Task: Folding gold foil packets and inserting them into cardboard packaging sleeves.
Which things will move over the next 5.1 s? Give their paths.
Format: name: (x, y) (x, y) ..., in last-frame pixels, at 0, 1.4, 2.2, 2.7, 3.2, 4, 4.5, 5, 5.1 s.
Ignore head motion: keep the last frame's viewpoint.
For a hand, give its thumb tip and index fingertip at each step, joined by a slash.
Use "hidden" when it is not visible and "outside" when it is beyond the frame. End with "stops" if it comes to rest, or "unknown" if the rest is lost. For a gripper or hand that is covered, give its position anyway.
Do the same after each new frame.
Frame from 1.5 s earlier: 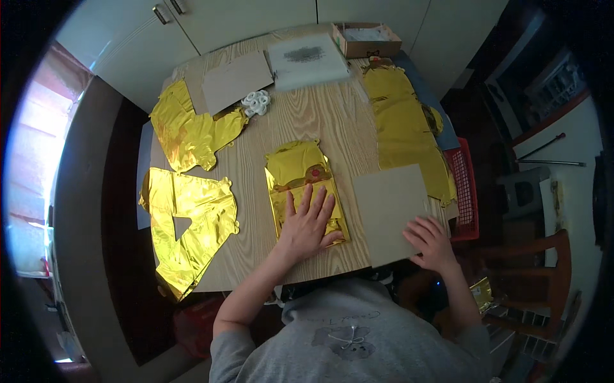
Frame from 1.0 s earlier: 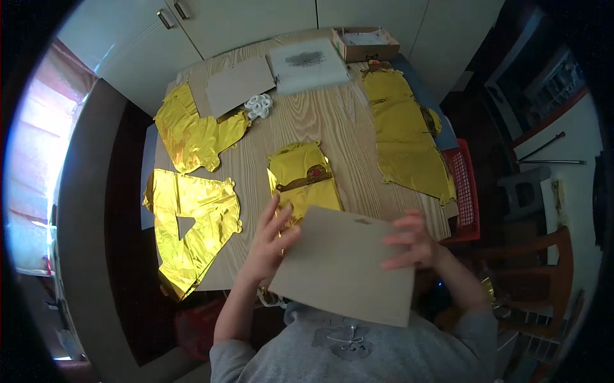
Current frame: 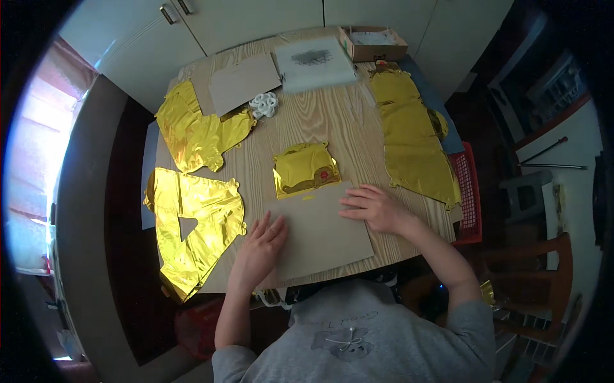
folded gold foil balloon packet: (306, 172) (300, 171) (300, 171) (299, 171) (300, 175) (305, 215) stops
cardboard backing card with FALL print: (319, 231) hidden (316, 229) (316, 229) (316, 231) (322, 236) (323, 240) (322, 239) (320, 246)

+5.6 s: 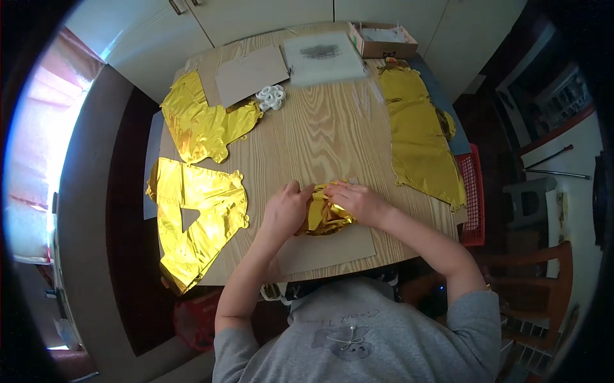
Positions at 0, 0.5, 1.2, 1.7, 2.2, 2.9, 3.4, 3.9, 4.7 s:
left hand: (306, 201)/(312, 185) (302, 207)/(310, 186) (299, 209)/(311, 185) (303, 209)/(308, 187) (302, 210)/(302, 189) (298, 209)/(290, 190) (298, 209)/(289, 190) (304, 211)/(309, 187) (300, 209)/(302, 186)
right hand: (338, 203)/(331, 195) (340, 205)/(330, 196) (327, 205)/(327, 197) (329, 205)/(324, 195) (330, 205)/(325, 194) (331, 204)/(326, 191) (336, 199)/(335, 183) (335, 201)/(328, 185) (333, 200)/(332, 180)

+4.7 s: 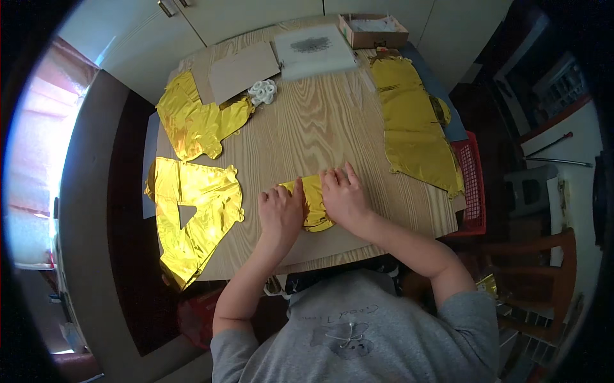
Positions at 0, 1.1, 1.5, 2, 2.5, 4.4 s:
left hand: (295, 200)/(297, 177) (296, 217)/(277, 185) (298, 196)/(292, 166) (322, 199)/(325, 164) (325, 206)/(327, 165) (324, 248)/(319, 210)
right hand: (328, 190)/(326, 171) (322, 208)/(324, 174) (320, 216)/(324, 174) (321, 217)/(330, 173) (327, 213)/(334, 172) (336, 265)/(328, 235)

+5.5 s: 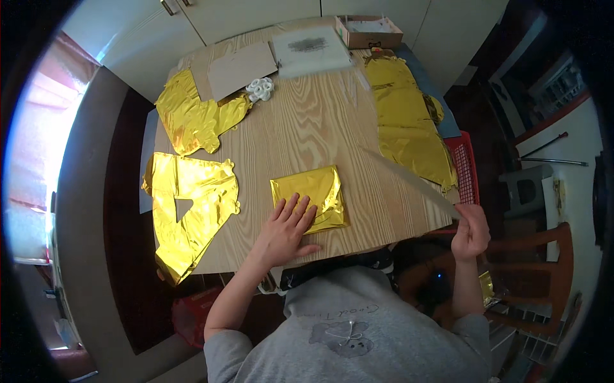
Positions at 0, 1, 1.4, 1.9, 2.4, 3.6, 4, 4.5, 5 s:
folded gold foil balloon packet: (309, 199) (301, 243) (302, 244) (302, 247) (302, 245) (300, 242) (304, 246) (306, 252) (317, 248)
cardboard backing card with FALL print: (414, 184) (357, 171) stops
left hand: (319, 250)/(312, 206) (295, 264)/(301, 248) (297, 264)/(302, 248) (298, 267)/(307, 249) (299, 268)/(310, 250) (294, 264)/(300, 250) (281, 253)/(289, 242) (285, 258)/(294, 249) (298, 259)/(304, 250)
right hand: (460, 216)/(460, 208) (374, 186)/(366, 172) (293, 230)/(272, 226) (294, 235)/(273, 223) (292, 236)/(272, 223) (324, 211)/(307, 189) (330, 215)/(323, 205) (338, 224)/(331, 220) (331, 211)/(328, 210)

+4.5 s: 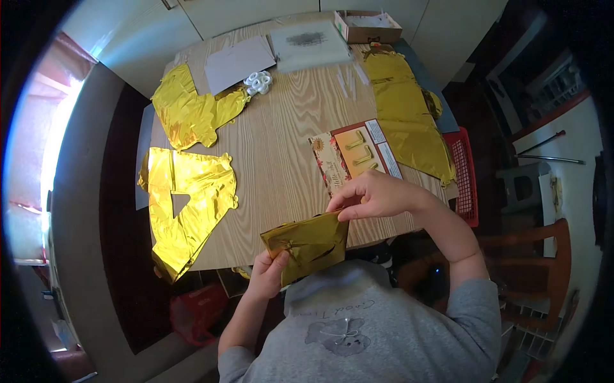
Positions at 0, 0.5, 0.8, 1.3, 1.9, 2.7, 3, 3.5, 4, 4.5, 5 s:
folded gold foil balloon packet: (306, 246) (317, 243) (302, 233) (237, 219) (293, 210) (329, 209) stops
cardboard backing card with FALL print: (356, 160) (356, 160) (357, 162) (346, 186) (338, 194) (343, 201) stops
left hand: (284, 253)/(294, 244) (297, 253)/(303, 244) (285, 245)/(290, 235) (223, 237)/(223, 224) (276, 220)/(280, 208) (311, 211)/(315, 205) (310, 209)/(314, 205) (305, 215)/(303, 211) (339, 234)/(318, 188) (338, 242)/(312, 191) (335, 250)/(308, 193)
right hand: (339, 218)/(331, 213) (331, 204)/(328, 204) (339, 207)/(331, 171) (383, 226)/(373, 214) (379, 214)/(367, 202) (341, 194)/(329, 167) (350, 212)/(334, 168) (360, 225)/(336, 168) (362, 225)/(338, 169) (366, 225)/(340, 168) (370, 228)/(336, 170)

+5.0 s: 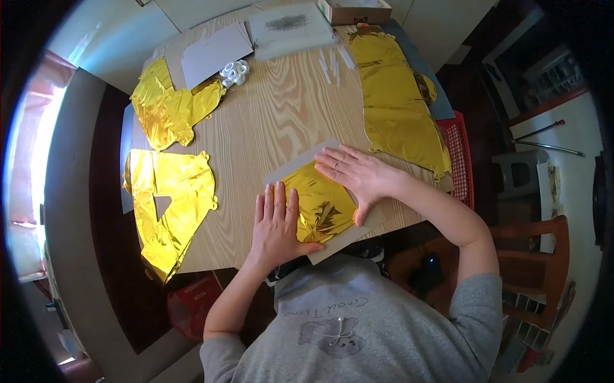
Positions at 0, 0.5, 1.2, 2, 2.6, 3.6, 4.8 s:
folded gold foil balloon packet: (315, 203) (285, 225) (286, 229) (264, 236) (266, 236) (236, 236) (265, 233)
cardboard backing card with FALL print: (324, 199) (297, 216) (298, 218) (274, 223) (276, 225) (235, 226) (267, 225)
clear plastic sleeve with warning text: hidden hidden hidden (290, 29) (295, 96) (295, 149) (285, 154)
left hand: (321, 248)/(290, 189) (280, 274)/(271, 267) (283, 265)/(290, 266) (272, 270)/(278, 264) (274, 268)/(278, 263) (254, 262)/(257, 258) (279, 263)/(283, 262)
right hand: (358, 224)/(319, 164) (336, 235)/(284, 183) (301, 154)/(280, 118) (297, 54)/(297, 54) (294, 131)/(294, 130) (301, 188)/(295, 164) (283, 193)/(284, 188)

